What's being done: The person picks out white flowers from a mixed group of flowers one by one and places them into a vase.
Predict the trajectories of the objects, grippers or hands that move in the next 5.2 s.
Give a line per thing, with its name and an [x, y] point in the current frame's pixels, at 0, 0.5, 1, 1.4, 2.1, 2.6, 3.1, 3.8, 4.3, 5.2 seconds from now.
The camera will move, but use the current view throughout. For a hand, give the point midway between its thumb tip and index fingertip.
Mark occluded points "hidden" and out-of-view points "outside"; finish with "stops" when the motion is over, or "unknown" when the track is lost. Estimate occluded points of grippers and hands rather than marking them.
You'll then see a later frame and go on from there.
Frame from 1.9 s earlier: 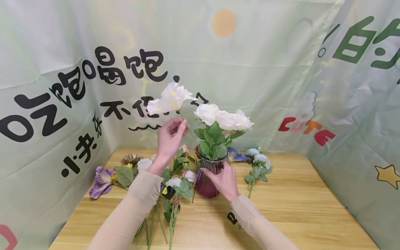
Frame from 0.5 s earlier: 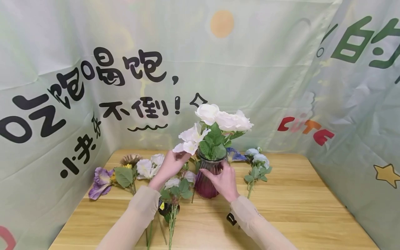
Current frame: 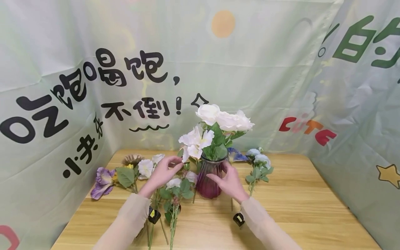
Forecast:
white iris flower: [196, 142] [205, 137] stops
left hand: [186, 163] [177, 166] [159, 170] [154, 177] [158, 193] [162, 194] [163, 200] [162, 201] [157, 190] [156, 187]
right hand: [213, 168] [215, 168] [216, 166] [221, 165] [226, 179] [212, 191] [199, 198] [196, 200] stops

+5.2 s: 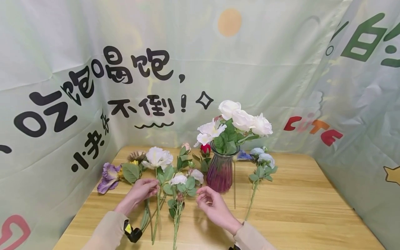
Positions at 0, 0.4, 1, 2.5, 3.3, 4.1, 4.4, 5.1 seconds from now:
large white iris flower: [157, 162] [154, 154] [149, 135] [171, 83] [199, 98] [209, 123] [208, 127] [207, 122]
left hand: [161, 183] [159, 178] [159, 162] [193, 119] [213, 126] [214, 136] stops
right hand: [199, 199] [201, 197] [225, 181] [223, 165] stops

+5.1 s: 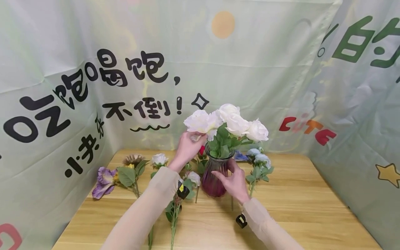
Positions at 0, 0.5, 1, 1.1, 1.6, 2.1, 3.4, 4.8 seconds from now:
large white iris flower: [202, 124] [201, 138] [205, 135] stops
left hand: [210, 136] [202, 144] [194, 156] [191, 159] [179, 169] [172, 177] [160, 191] [163, 186]
right hand: [220, 167] [221, 166] [223, 169] [223, 170] [221, 169] [226, 166] [213, 190] [191, 200]

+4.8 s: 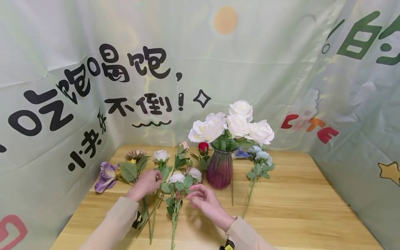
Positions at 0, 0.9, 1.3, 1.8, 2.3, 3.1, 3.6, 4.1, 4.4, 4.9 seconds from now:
white rose with leafy stem: [162, 169] [161, 167] [162, 168] [160, 167] [157, 157] [165, 124] [176, 108] [185, 89] [186, 74] [219, 89]
left hand: [164, 182] [162, 182] [159, 185] [162, 187] [160, 179] [168, 154] [186, 142] [200, 130] [207, 119] [220, 127]
right hand: [192, 195] [193, 196] [195, 197] [198, 196] [206, 195] [221, 187] [225, 181] [228, 176] [230, 175] [232, 176]

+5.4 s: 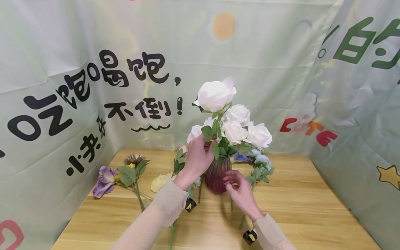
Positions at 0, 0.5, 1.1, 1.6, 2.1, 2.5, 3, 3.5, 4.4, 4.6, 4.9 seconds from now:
white rose with leafy stem: [216, 110] [211, 119] [214, 118] [213, 124] [214, 124] [218, 122] [217, 121] [217, 121] [214, 128] stops
left hand: [219, 140] [218, 148] [217, 150] [217, 154] [218, 141] [222, 138] [221, 136] [222, 139] [211, 149] [202, 154] [195, 163]

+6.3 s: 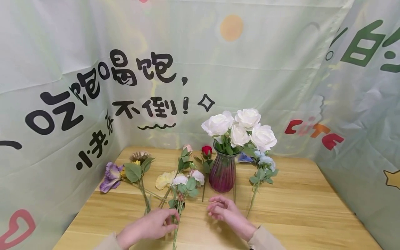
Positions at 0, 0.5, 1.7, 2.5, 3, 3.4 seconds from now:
sprig of small white peonies: [184, 190] [184, 190] [185, 184] [187, 188] [187, 185] [187, 182]
left hand: [182, 228] [183, 244] [181, 217] [191, 231] [190, 227] [187, 219]

